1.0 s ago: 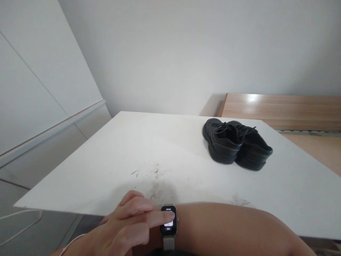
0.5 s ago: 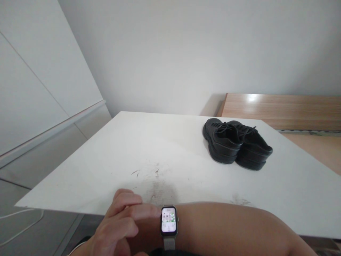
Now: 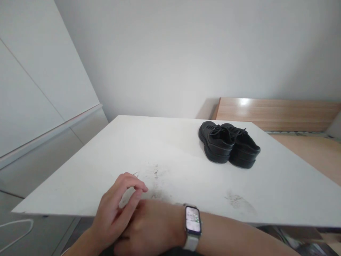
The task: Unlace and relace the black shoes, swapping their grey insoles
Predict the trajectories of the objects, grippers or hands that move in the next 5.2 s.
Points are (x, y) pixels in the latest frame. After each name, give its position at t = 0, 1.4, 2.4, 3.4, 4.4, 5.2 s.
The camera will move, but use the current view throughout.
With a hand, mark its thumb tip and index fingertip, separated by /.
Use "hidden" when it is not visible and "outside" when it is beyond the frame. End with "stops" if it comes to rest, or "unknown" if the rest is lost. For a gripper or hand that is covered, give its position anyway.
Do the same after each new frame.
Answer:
black leather shoe: (215, 142) (168, 149) (162, 158) stops
black shoelace: (214, 129) (168, 138) hidden (171, 139) (164, 139) (165, 138)
left hand: (138, 191)/(143, 191) (149, 196)/(152, 198) (163, 136)/(164, 135) (167, 141)/(166, 138) (159, 138)/(155, 139) (159, 137)/(157, 138)
right hand: (117, 242)/(126, 239) (156, 157)/(161, 163) (168, 142)/(161, 135) (184, 131)/(177, 132) (170, 136)/(174, 139) (172, 135)/(172, 137)

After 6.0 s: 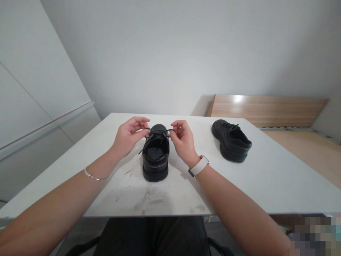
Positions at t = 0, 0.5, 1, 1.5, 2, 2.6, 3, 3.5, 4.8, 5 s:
left hand: (150, 131)/(149, 123) (151, 136)/(154, 134) (143, 126)/(144, 122) (139, 120)/(142, 128) (154, 135)/(153, 135) (154, 134)/(152, 135) (151, 133)/(151, 134) (154, 136)/(151, 132) (154, 137)/(150, 141) (150, 131)/(148, 136)
right hand: (170, 131)/(172, 126) (170, 131)/(169, 133) (175, 130)/(172, 129) (166, 139)/(159, 134) (166, 133)/(159, 134) (166, 133)/(166, 135) (167, 133)/(168, 135) (168, 134)/(169, 135) (167, 135)/(168, 137) (168, 130)/(170, 134)

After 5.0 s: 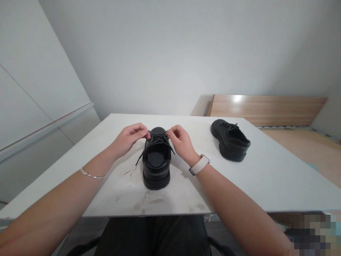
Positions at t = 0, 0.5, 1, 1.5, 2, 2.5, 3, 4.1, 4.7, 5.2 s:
left hand: (150, 131)/(148, 136) (149, 130)/(146, 133) (145, 126)/(135, 134) (146, 127)/(139, 134) (148, 132)/(146, 141) (153, 138)/(151, 139) (153, 137)/(152, 137) (152, 134)/(149, 129) (149, 129)/(145, 132) (146, 130)/(144, 135)
right hand: (167, 130)/(170, 134) (170, 127)/(174, 131) (170, 127)/(173, 131) (169, 128)/(171, 130) (171, 125)/(170, 137) (167, 133)/(168, 136) (168, 135)/(168, 136) (170, 133)/(172, 130) (172, 131)/(175, 130) (181, 123)/(182, 127)

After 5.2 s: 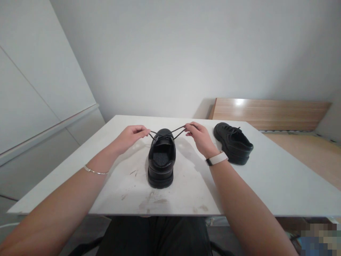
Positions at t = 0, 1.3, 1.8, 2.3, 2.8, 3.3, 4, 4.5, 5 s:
black shoelace: (164, 137) (164, 136) (165, 135) (164, 136) (164, 136) (165, 136) (164, 130) (165, 137) (156, 119)
left hand: (152, 131)/(149, 136) (154, 133)/(150, 138) (154, 131)/(151, 134) (144, 123)/(146, 129) (159, 137)/(161, 137) (159, 136)/(159, 137) (157, 128)/(157, 131) (153, 140)/(151, 141) (128, 117)/(125, 120)

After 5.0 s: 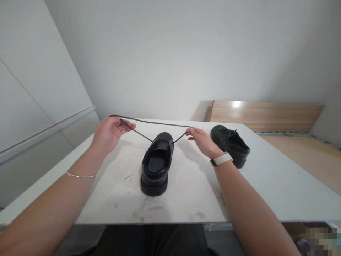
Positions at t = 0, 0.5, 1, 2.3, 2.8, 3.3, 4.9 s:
black shoelace: (152, 122) (150, 118) hidden (119, 154) (112, 149) stops
left hand: (123, 120)/(120, 123) (97, 107)/(87, 112) (143, 142)/(166, 145) (132, 149)/(128, 152) (161, 151)/(161, 153) (154, 163)/(155, 167) unknown
right hand: (188, 128)/(187, 134) (212, 113)/(205, 120) (160, 142)/(148, 141) (158, 155)/(155, 148) (162, 140)/(160, 140) (160, 141)/(161, 141) (169, 135)/(163, 143)

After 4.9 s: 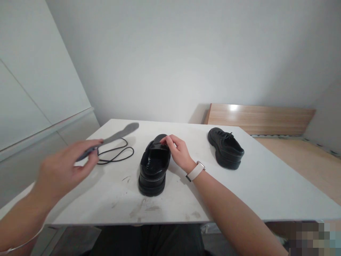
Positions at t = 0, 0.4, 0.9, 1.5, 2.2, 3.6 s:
black leather shoe: (155, 165) (154, 165) (154, 165) (155, 165) (125, 128) (115, 134)
grey insole: hidden (117, 163) (120, 163) (107, 177) stops
right hand: (166, 137)/(160, 144) (165, 137)/(160, 144) (165, 137)/(160, 144) (166, 138)/(160, 145) (175, 135)/(174, 129) (210, 146)/(207, 147)

